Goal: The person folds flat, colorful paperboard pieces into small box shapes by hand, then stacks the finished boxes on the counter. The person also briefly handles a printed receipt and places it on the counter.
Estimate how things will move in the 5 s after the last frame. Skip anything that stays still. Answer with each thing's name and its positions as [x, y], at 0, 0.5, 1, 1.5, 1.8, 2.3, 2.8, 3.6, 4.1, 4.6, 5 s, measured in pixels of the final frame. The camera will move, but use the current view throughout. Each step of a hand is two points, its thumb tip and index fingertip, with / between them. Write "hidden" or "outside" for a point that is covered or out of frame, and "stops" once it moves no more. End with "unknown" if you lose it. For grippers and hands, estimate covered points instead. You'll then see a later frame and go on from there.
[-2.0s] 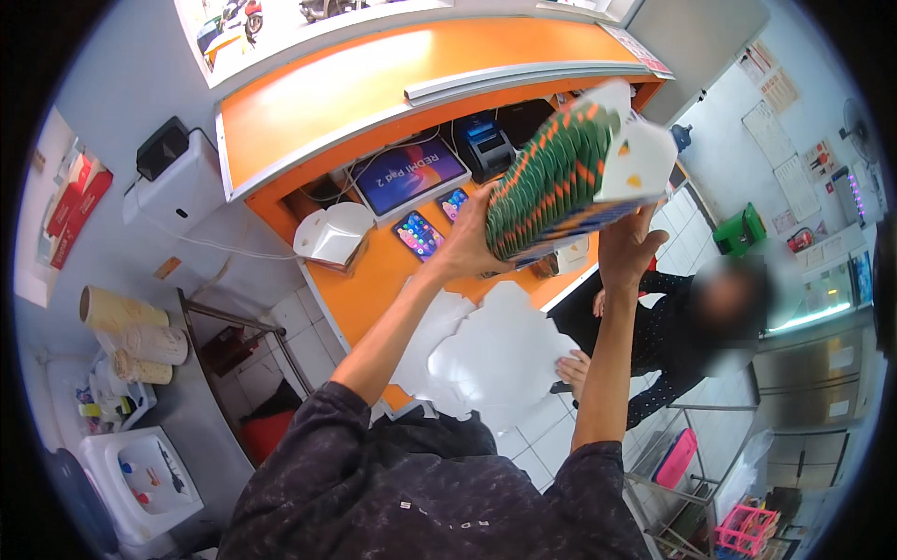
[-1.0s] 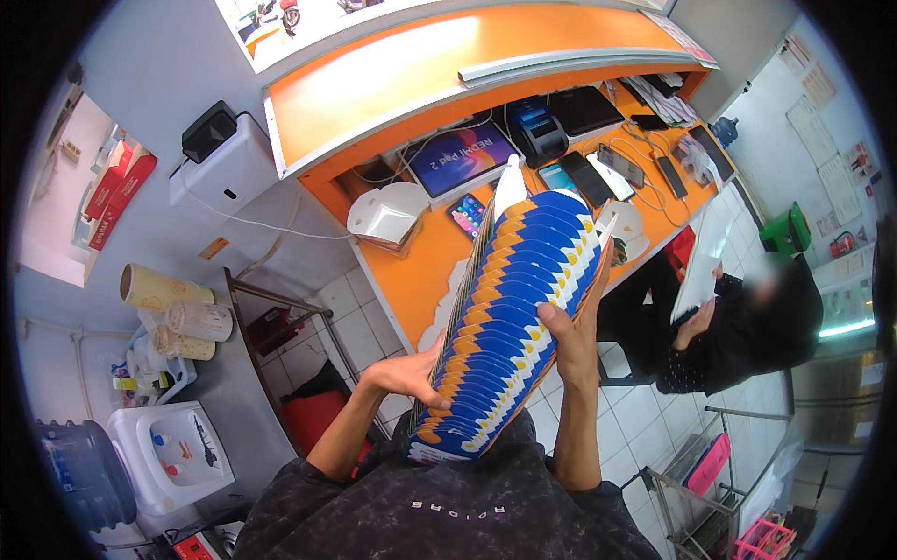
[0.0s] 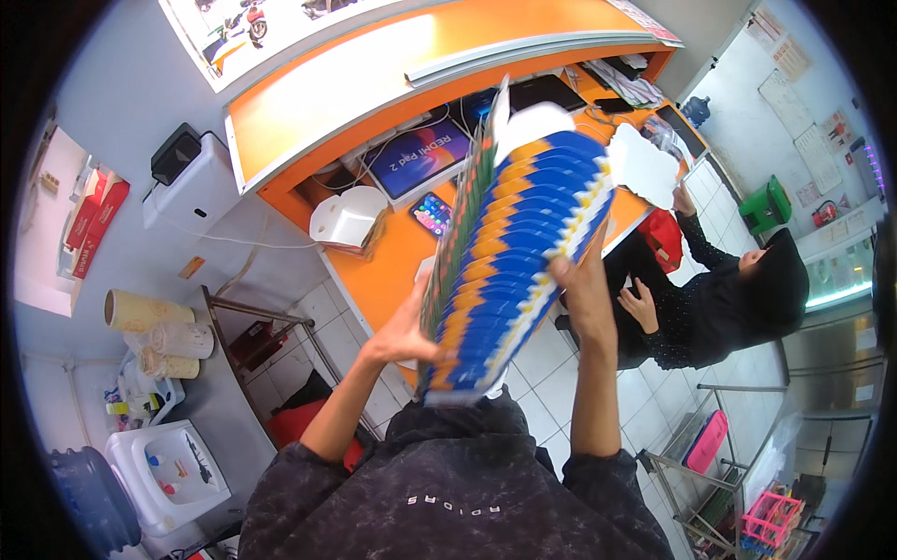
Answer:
tall stack of nested colorful paper boxes: [513, 252] [573, 199] [569, 202] [569, 202] [569, 202] [569, 202] [569, 202] [559, 206] [565, 195] [562, 202] [562, 202]
folded colorful paper box: [348, 220] [348, 220] [344, 221] [343, 221] [314, 212] [525, 167] [656, 86] [604, 130] [599, 126] [603, 144] [600, 137]
folded colorful paper box: hidden hidden hidden hidden [349, 247] [359, 232] stops
left hand: [456, 357]/[446, 262] [520, 258]/[519, 185] [360, 258]/[324, 242] [369, 275]/[336, 260] [371, 267]/[310, 251] [508, 234]/[405, 137] [565, 125]/[560, 64] [566, 121]/[570, 112] [596, 133]/[575, 97] [558, 138]/[563, 102] [555, 132]/[549, 102]
right hand: [551, 259]/[595, 192] [563, 230]/[641, 197] [595, 229]/[658, 217] [385, 222]/[380, 215] [355, 208]/[355, 197] [542, 237]/[506, 202] [625, 115]/[618, 103] [593, 171]/[590, 170] [588, 169]/[573, 157] [570, 195]/[566, 178] [597, 206]/[578, 183]

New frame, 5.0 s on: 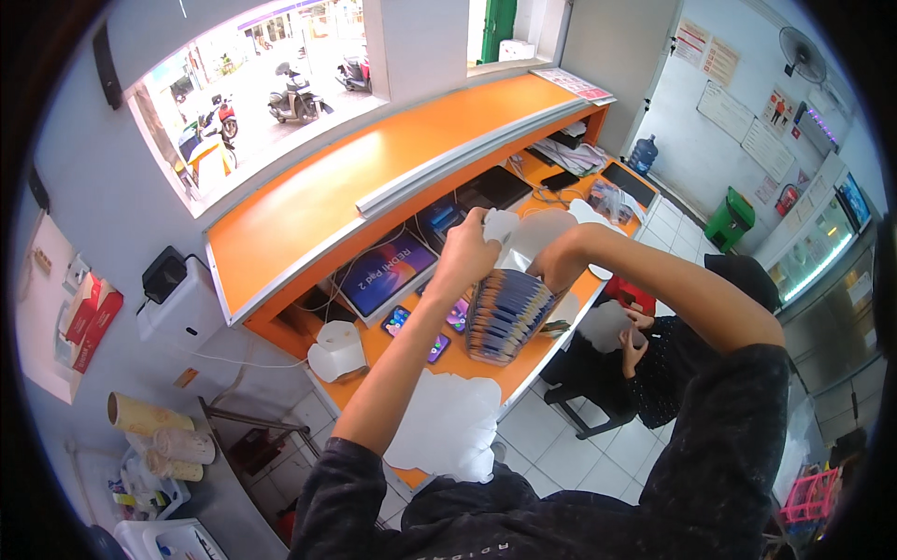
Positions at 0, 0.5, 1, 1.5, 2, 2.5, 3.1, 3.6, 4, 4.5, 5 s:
tall stack of nested colorful paper boxes: [510, 305] [507, 305] [494, 293] [493, 298] [493, 298] [493, 298] [493, 298] [493, 298] [493, 298] [489, 325] [491, 315]
folded colorful paper box: [533, 241] [516, 257] hidden hidden hidden hidden hidden hidden hidden hidden hidden
folded colorful paper box: [336, 351] [336, 351] [336, 351] [336, 351] [336, 351] [336, 351] [335, 355] [407, 345] [526, 263] [512, 257] [508, 251]
left hand: [493, 243]/[485, 214] [483, 242]/[481, 230] [461, 260]/[453, 240] [383, 335]/[368, 318] [362, 401]/[352, 397] [355, 426]/[342, 424] [323, 379]/[318, 378] [334, 305]/[335, 286] [509, 175]/[499, 187] [465, 243]/[459, 201] [463, 252]/[464, 219]
right hand: [543, 302]/[525, 281] [533, 255]/[523, 243] [542, 269]/[535, 259] [534, 263]/[525, 254] [537, 268]/[524, 258] [571, 252]/[568, 238] [424, 434]/[409, 420] [470, 349]/[433, 334] [524, 298]/[497, 270] [504, 281]/[490, 260] [507, 276]/[503, 244]

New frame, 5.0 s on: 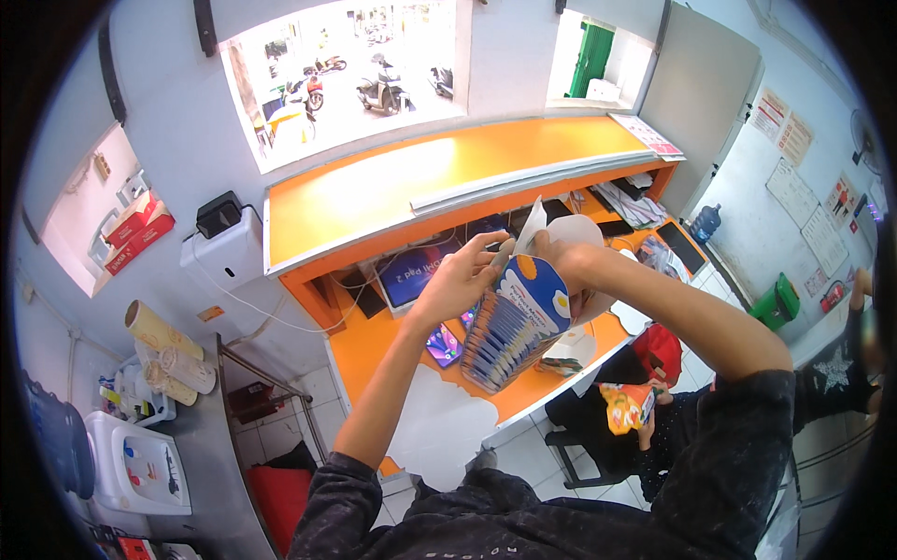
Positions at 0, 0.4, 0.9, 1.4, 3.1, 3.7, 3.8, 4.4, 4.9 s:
tall stack of nested colorful paper boxes: [505, 333] [508, 331] [520, 351] [520, 344] [520, 331] [516, 324] [520, 331] [515, 325] [538, 307]
left hand: [494, 268]/[503, 238] [506, 279]/[491, 231] [545, 330]/[496, 228] [537, 343]/[491, 236] [526, 352]/[485, 249] [505, 278]/[496, 268] [510, 283]/[501, 275] [499, 286]/[493, 268] [510, 287]/[500, 262]
right hand: [533, 303]/[538, 273] [536, 291]/[549, 286] [543, 272]/[549, 262] [547, 301]/[533, 256] [529, 335]/[529, 308] [509, 303]/[509, 322] [506, 341]/[505, 344] [528, 324]/[516, 318] [525, 245]/[525, 245]

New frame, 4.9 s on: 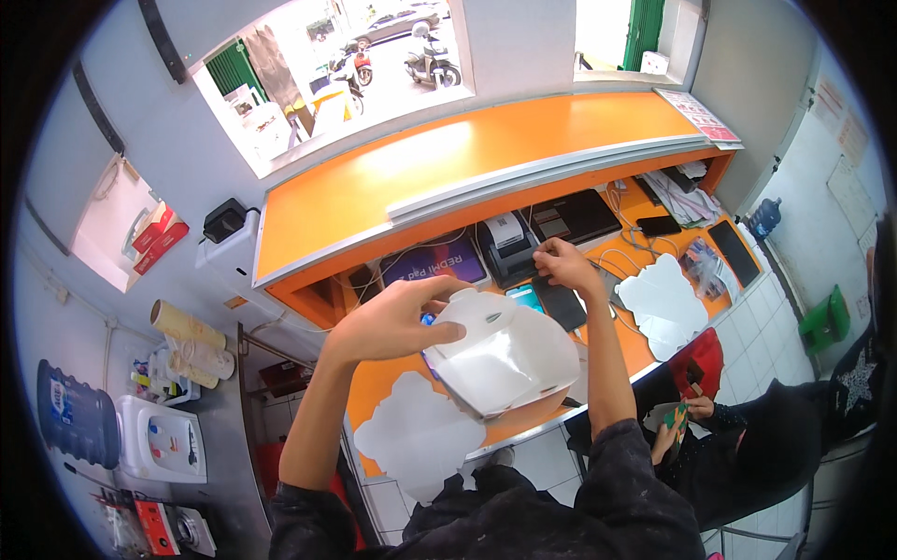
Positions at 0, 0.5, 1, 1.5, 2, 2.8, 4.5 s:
long printed receipt: [505, 230] [505, 233] [507, 242] [512, 232] [511, 232] [559, 262] [543, 222]
left hand: [464, 333]/[467, 293] [412, 396]/[414, 388] [477, 292]/[479, 282] [491, 298]/[502, 275] [487, 304]/[498, 279] [494, 298]/[501, 278] [533, 180]/[542, 181]
right hand: [533, 252]/[537, 251] [503, 225]/[512, 206] [497, 217]/[503, 201] [525, 203]/[529, 194] [533, 196]/[536, 191] [578, 271]/[572, 262] [565, 187]/[549, 197]

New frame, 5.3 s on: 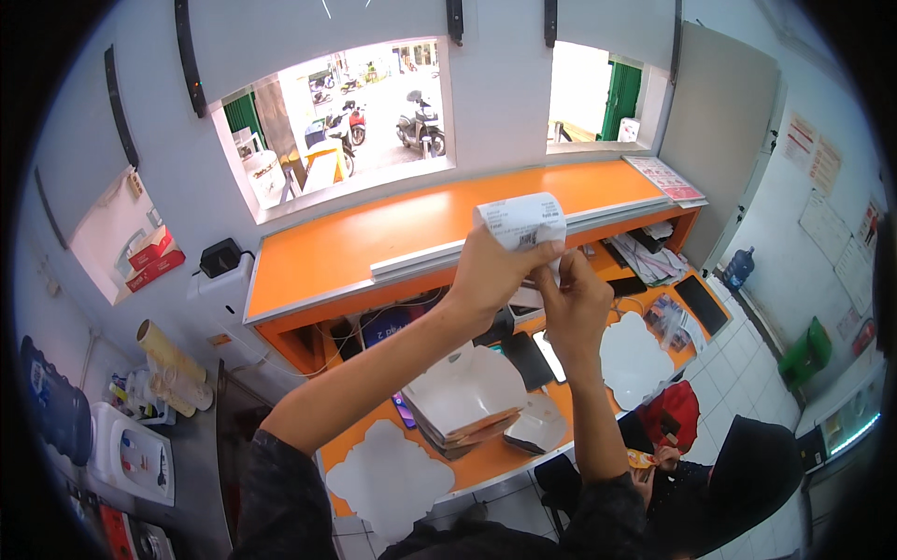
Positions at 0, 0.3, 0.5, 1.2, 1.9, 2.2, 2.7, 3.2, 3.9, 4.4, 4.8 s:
long printed receipt: [521, 224] [510, 204] [509, 200] [491, 170] [307, 425] [392, 489] [409, 503] [457, 536] outside hidden hidden
short torn receipt stub: [528, 291] [520, 295] [527, 281] [544, 269] [485, 262] [478, 261] [488, 256] [490, 258] [490, 258] hidden hidden
left hand: [558, 248]/[551, 243] [543, 216]/[531, 211] [536, 204]/[525, 202] [504, 172]/[494, 164] [321, 436]/[313, 422] [397, 507]/[391, 489] [408, 525]/[409, 507] [431, 556]/[448, 515] outside unknown
right hand: [534, 262]/[552, 275] [522, 248]/[539, 254] [527, 239]/[543, 238] [556, 247]/[564, 239] [495, 240]/[498, 242] [494, 243]/[500, 244] [508, 257]/[514, 240] [509, 532]/[487, 532] outside unknown

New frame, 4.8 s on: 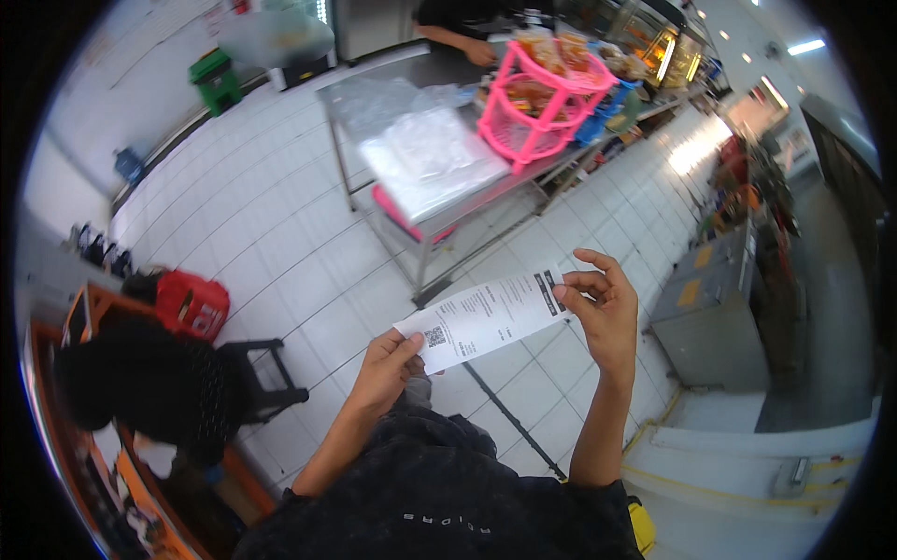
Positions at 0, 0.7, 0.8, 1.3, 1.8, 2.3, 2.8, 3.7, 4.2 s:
long printed receipt: [484, 319] [647, 188] [650, 175] [669, 106] [617, 34] outside hidden hidden hidden
left hand: [418, 331]/[432, 331] [612, 183]/[612, 190] [618, 173]/[618, 180] [643, 142]/[641, 145] [641, 128]/[632, 128] [633, 111]/[622, 111] [628, 107]/[616, 107] [586, 225]/[569, 228] [518, 421]/[504, 428]
right hand: [560, 287]/[574, 253] [683, 187]/[683, 183] [684, 175]/[682, 170] [693, 107]/[691, 102] [637, 38]/[634, 35] outside outside [598, 154]/[576, 164] [445, 505]/[411, 525]

